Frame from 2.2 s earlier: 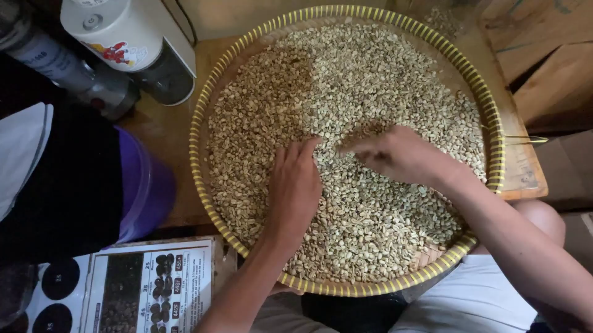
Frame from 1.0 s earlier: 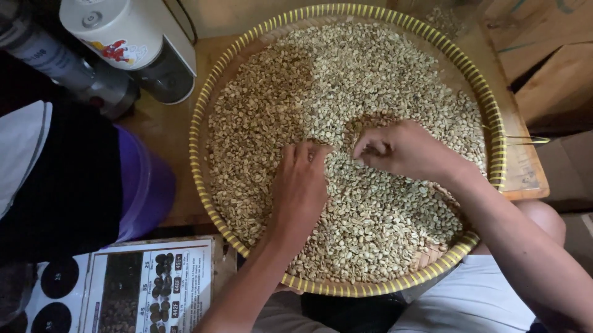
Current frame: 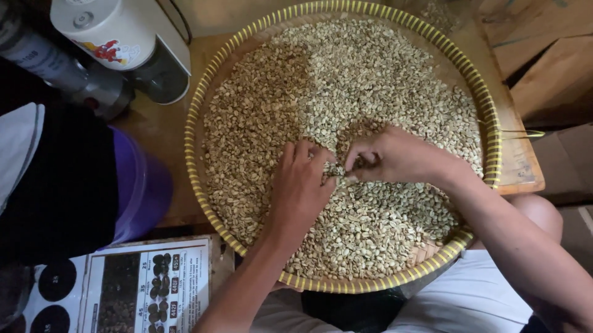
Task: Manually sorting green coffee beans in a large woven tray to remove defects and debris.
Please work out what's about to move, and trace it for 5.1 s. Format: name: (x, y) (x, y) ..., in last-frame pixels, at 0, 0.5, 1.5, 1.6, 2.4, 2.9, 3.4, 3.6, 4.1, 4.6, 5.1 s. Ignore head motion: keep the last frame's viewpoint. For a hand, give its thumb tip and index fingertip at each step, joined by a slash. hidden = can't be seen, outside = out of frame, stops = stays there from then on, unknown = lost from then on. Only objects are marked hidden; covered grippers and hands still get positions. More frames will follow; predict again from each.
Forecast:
left hand: (328, 177)/(328, 164) (317, 172)/(324, 170) (318, 172)/(324, 168) (319, 173)/(324, 169) (331, 185)/(331, 184) (327, 186)/(333, 186) (333, 186)/(332, 183) (337, 185)/(334, 181) (333, 183)/(332, 180) (343, 203)/(343, 204) (347, 185)/(346, 181)
right hand: (357, 175)/(347, 167) (351, 180)/(341, 175) (347, 182)/(334, 176) (350, 183)/(336, 177) (361, 162)/(344, 156) (363, 163)/(343, 153) (361, 191)/(345, 174) (360, 167)/(353, 158) (363, 186)/(351, 178) (364, 164)/(360, 163) (386, 169)/(375, 155)

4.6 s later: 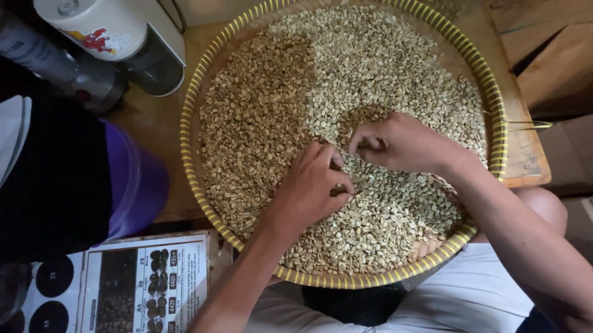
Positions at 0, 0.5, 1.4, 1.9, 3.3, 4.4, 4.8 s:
left hand: (342, 195)/(341, 196) (346, 177)/(344, 173) (363, 204)/(359, 188) (327, 157)/(334, 136) (337, 164)/(336, 143) (339, 170)/(347, 147) (341, 177)/(358, 171)
right hand: (364, 155)/(359, 154) (386, 160)/(374, 146) (398, 224)/(400, 193) (415, 193)/(415, 157) (427, 154)/(431, 124) (397, 172)/(385, 162) (395, 177)/(383, 175)

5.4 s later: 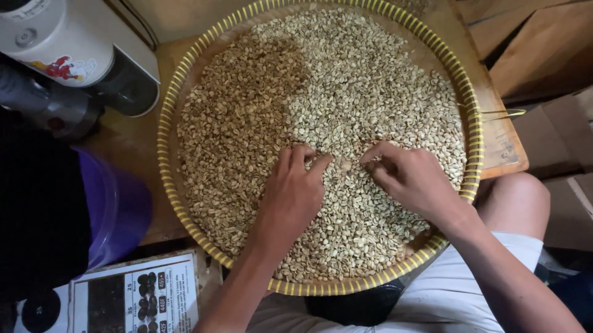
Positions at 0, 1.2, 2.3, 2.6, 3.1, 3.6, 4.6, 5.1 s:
left hand: (313, 176)/(330, 163) (302, 163)/(310, 158) (313, 177)/(314, 172) (310, 177)/(311, 177) (310, 181)/(311, 179) (304, 174)/(308, 172) (312, 190)/(315, 188) (311, 189)/(315, 186)
right hand: (376, 169)/(365, 162) (372, 176)/(360, 163) (368, 192)/(357, 190) (371, 187)/(360, 188) (367, 188)/(351, 183) (363, 198)/(353, 201) (345, 187)/(346, 192) (342, 188)/(338, 182)

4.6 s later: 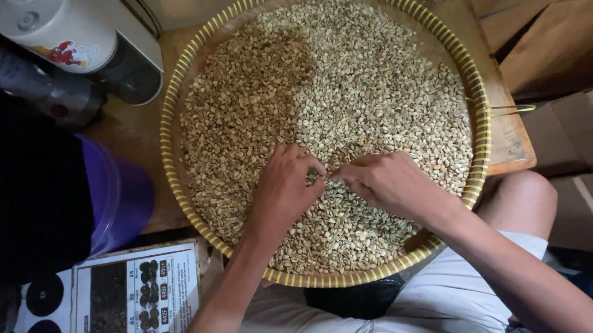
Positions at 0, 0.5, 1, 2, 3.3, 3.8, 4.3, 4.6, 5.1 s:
small bunch of green coffee beans: hidden hidden hidden hidden hidden hidden (434, 169) (424, 174) (453, 166)
left hand: (316, 182)/(318, 180) (315, 181)/(319, 179) (316, 184)/(317, 179) (306, 165)/(313, 154) (313, 156)/(319, 150) (316, 158)/(320, 150) (322, 150)/(319, 148) (327, 150)/(330, 148) (305, 158)/(333, 147)
right hand: (349, 179)/(350, 185) (346, 181)/(342, 175) (350, 187)/(344, 178) (350, 187)/(351, 181) (444, 140)/(452, 136) (448, 146)/(422, 122) (451, 135)/(415, 130) (443, 138)/(406, 133) (473, 136)/(445, 117)

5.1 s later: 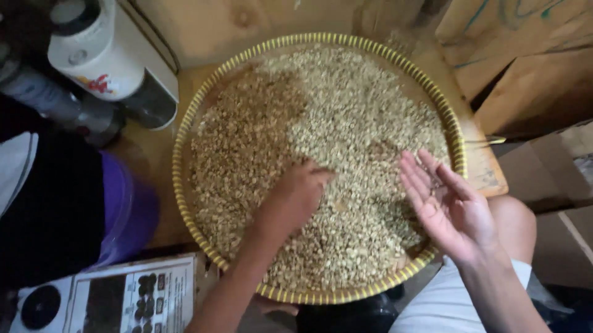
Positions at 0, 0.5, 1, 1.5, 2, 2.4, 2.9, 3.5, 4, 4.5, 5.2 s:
left hand: (304, 182)/(329, 174) (337, 164)/(361, 135) (311, 171)/(330, 167) (296, 192)/(307, 187) (300, 190)/(304, 186) (304, 213)/(303, 188) (296, 197)/(294, 186) (291, 193)/(294, 189) (297, 196)/(295, 193) (297, 200)/(294, 200) (294, 189)/(294, 185)
right hand: (448, 167)/(424, 151) (463, 165)/(437, 149) (439, 168)/(425, 144) (386, 190)/(377, 179) (351, 215)/(334, 190) (335, 212)/(323, 192) (310, 187)/(305, 169) (310, 169)/(304, 162) (316, 197)/(312, 186) (322, 200)/(307, 196) (321, 151)/(326, 170)

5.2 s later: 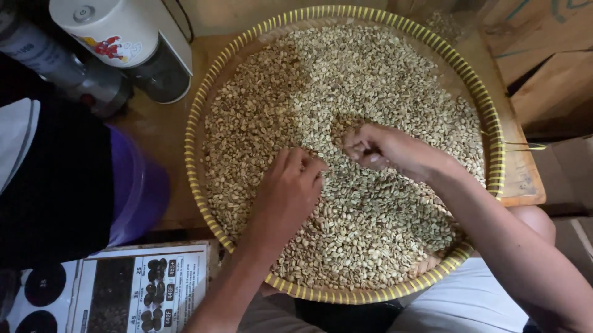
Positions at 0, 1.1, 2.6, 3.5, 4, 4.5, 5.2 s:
left hand: (319, 177)/(319, 173) (319, 184)/(315, 182) (329, 191)/(324, 187) (331, 195)/(329, 189) (338, 202)/(338, 195) (339, 203)/(342, 187) (326, 193)/(328, 189)
right hand: (352, 137)/(357, 159) (355, 190)/(349, 184) (360, 169)/(345, 161) (374, 154)/(362, 144) (371, 198)/(359, 194) (366, 176)/(356, 173) (370, 202)/(357, 188)

